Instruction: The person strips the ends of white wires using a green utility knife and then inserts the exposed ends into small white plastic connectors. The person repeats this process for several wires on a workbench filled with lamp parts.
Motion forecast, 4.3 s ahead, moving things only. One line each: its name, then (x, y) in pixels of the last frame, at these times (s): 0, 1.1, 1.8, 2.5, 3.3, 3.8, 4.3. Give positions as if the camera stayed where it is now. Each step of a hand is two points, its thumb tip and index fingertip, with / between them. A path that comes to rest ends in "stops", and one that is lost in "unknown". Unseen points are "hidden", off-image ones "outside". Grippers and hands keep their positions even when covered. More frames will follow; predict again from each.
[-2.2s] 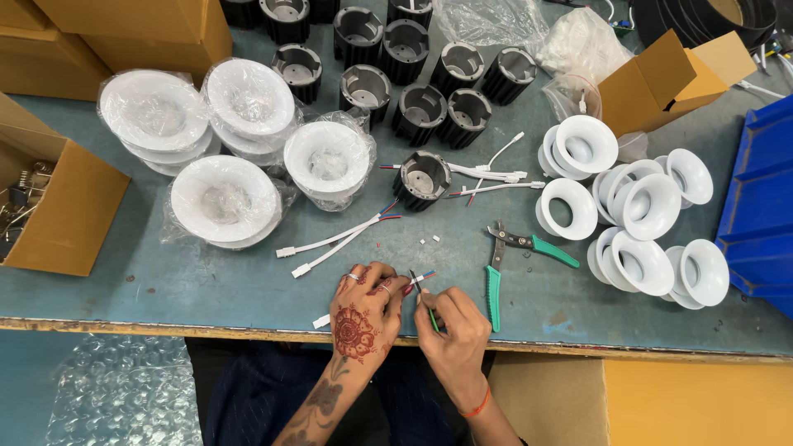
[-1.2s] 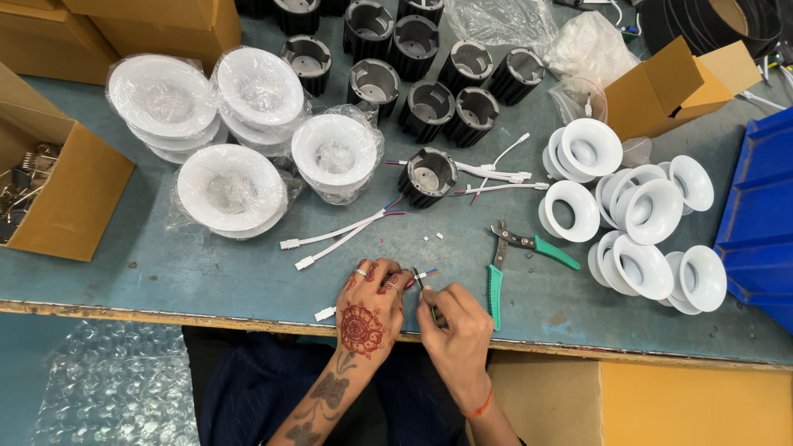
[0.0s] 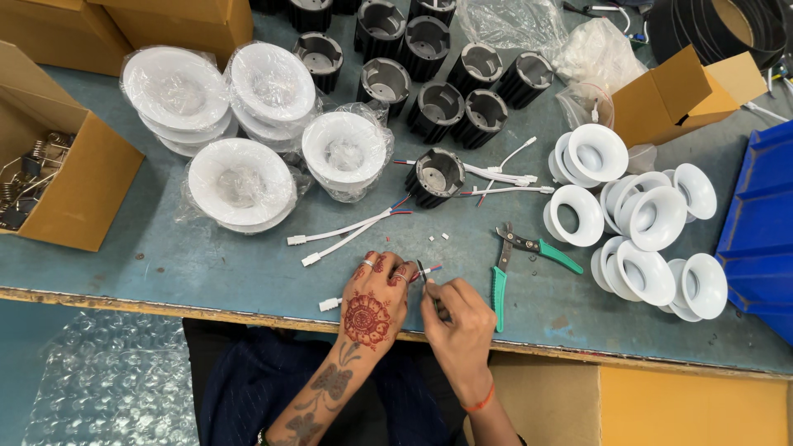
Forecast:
green utility knife: (431, 291) (430, 296) (428, 292) (426, 287) (427, 293) (425, 286) (450, 304)
right hand: (427, 289)/(431, 292) (426, 293)/(429, 295) (424, 289)/(428, 289) (423, 284)/(425, 283) (423, 290)/(427, 289) (420, 281)/(424, 279) (445, 301)/(448, 296)

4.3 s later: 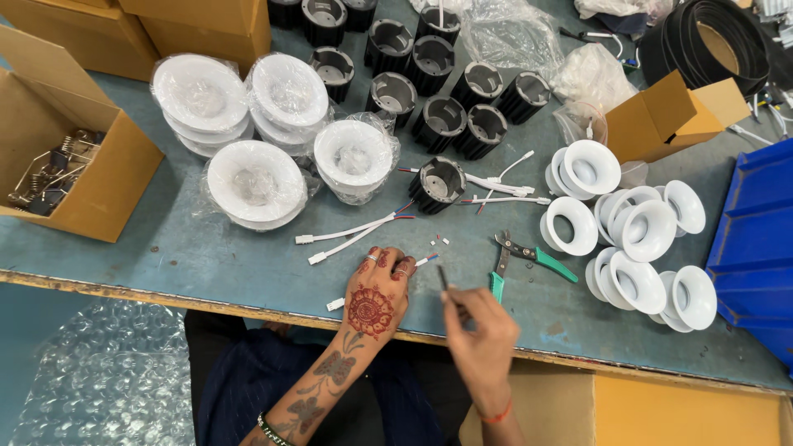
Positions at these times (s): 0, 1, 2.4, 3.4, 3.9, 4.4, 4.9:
green utility knife: (451, 297) (473, 272) stops
white wire with connector: (382, 282) (424, 351) (429, 352) (424, 348) (384, 357) (344, 377) (340, 224)
left hand: (404, 277)/(412, 262) (432, 340)/(438, 327) (429, 350)/(445, 343) (422, 343)/(423, 327) (409, 368)/(417, 353) (354, 345)/(351, 345) (359, 239)/(378, 210)
right hand: (446, 297)/(450, 292) (437, 335)/(449, 305) (458, 330)/(465, 317) (437, 349)/(448, 332) (448, 366)/(441, 340) (506, 421)/(493, 387) (479, 242)/(475, 223)

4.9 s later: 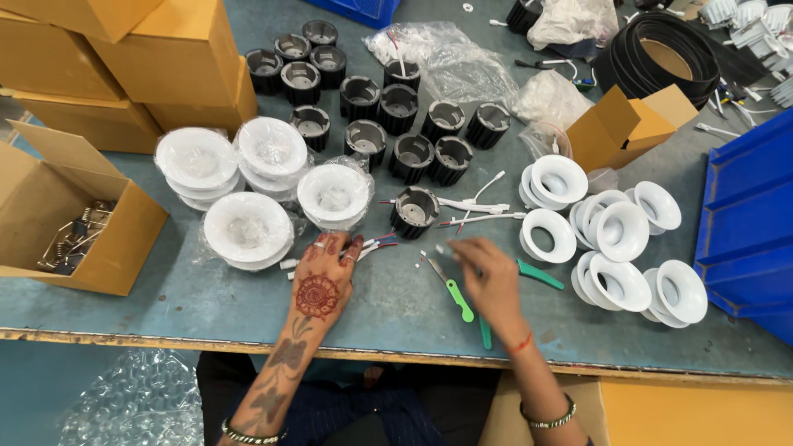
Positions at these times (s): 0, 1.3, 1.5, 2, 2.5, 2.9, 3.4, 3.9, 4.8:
green utility knife: (452, 289) (452, 287) (447, 286) (451, 297) (418, 305) (418, 302) (417, 299) stops
white wire with connector: (486, 217) (394, 303) (387, 301) (374, 312) (372, 312) stops
left hand: (344, 266)/(359, 237) (386, 319)/(389, 299) (389, 318)/(384, 299) (393, 303)/(399, 297) (396, 299)/(400, 288) (394, 304)/(402, 288) (393, 298)/(402, 286) (391, 299)/(401, 285) (397, 297)/(400, 288)
right hand: (457, 257)/(450, 240) (455, 292)/(461, 282) (448, 296)/(455, 286) (452, 305)/(448, 278) (419, 306)/(417, 291) (417, 305)/(417, 290) (417, 305)/(416, 290) (415, 302)/(412, 288) (417, 307)/(413, 294)

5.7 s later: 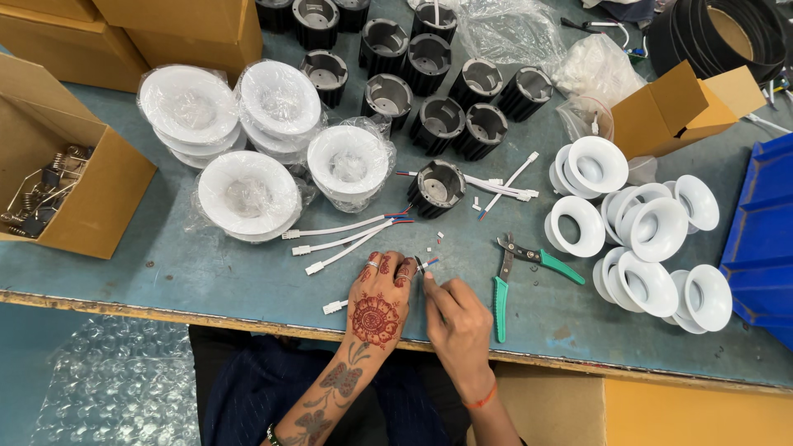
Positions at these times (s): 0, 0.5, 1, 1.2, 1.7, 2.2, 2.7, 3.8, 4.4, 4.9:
green utility knife: (426, 281) (426, 283) (428, 285) (426, 282) (427, 287) (424, 282) (423, 283) (424, 280) (421, 278) (454, 276)
right hand: (430, 292)/(426, 277) (429, 291)/(426, 277) (428, 287)/(425, 277) (427, 288)/(425, 276) (429, 292)/(425, 280) (424, 285)/(422, 275) (426, 288)/(423, 276) (426, 286)/(422, 271) (421, 282)/(418, 270) (445, 273)/(447, 257)

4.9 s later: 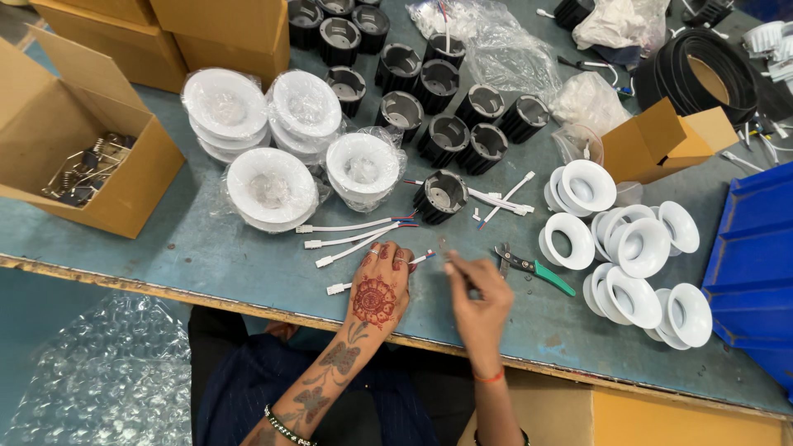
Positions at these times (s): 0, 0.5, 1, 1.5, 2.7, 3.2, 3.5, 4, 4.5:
green utility knife: (458, 269) (476, 267) stops
white wire with connector: (380, 274) (417, 313) (437, 345) (438, 355) (434, 351) (419, 341) (435, 367) (440, 367) (430, 364)
left hand: (403, 274)/(409, 259) (419, 305)/(428, 297) (430, 342)/(447, 331) (436, 351)/(418, 336) (437, 349)/(430, 330) (418, 349)/(437, 324) (440, 361)/(458, 366) (432, 370)/(458, 351) (435, 364)/(433, 358)
right hand: (450, 266)/(453, 252) (444, 314)/(456, 289) (443, 337)/(462, 305) (450, 351)/(468, 335) (448, 345)/(462, 333) (469, 342)/(465, 331) (472, 342)/(474, 334) (450, 366)/(462, 326) (446, 375)/(455, 355)

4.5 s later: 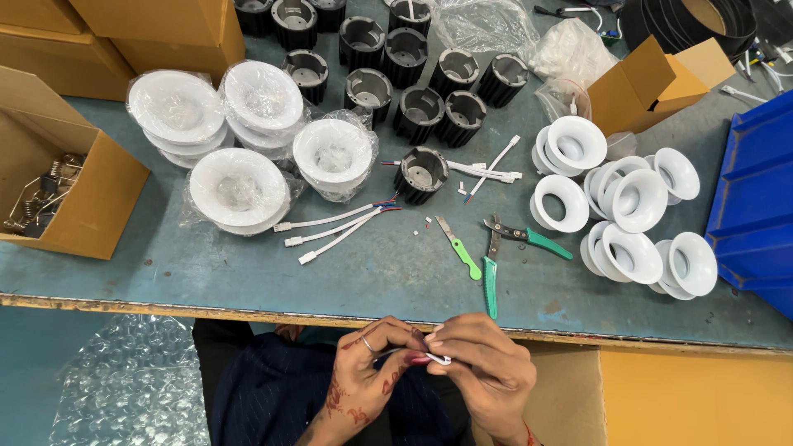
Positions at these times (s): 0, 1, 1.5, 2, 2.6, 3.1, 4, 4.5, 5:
green utility knife: (458, 247) (458, 247) (458, 247) (458, 247) (458, 247) (458, 247) (458, 247) (457, 252) (460, 269)
white wire with connector: (415, 354) (390, 354) (391, 352) (367, 388) (265, 294) (337, 218) (336, 227) stops
white wire with connector: (472, 170) (472, 170) (472, 170) (472, 170) (472, 170) (472, 170) (470, 207) (375, 281) (370, 281)
left hand: (422, 353)/(418, 347) (397, 361)/(425, 330) (405, 355)/(420, 333) (383, 382)/(403, 367) (291, 291)/(306, 266) (357, 233)/(370, 205) (397, 244)/(398, 223) (379, 289)/(392, 272) (395, 282)/(399, 271)
right hand: (432, 364)/(438, 344) (450, 341)/(450, 333) (446, 342)/(443, 327) (448, 407)/(438, 387) (470, 305)/(466, 289) (488, 202)/(485, 182) (479, 243)/(482, 236) (458, 260)/(463, 250) (461, 276)/(461, 252)

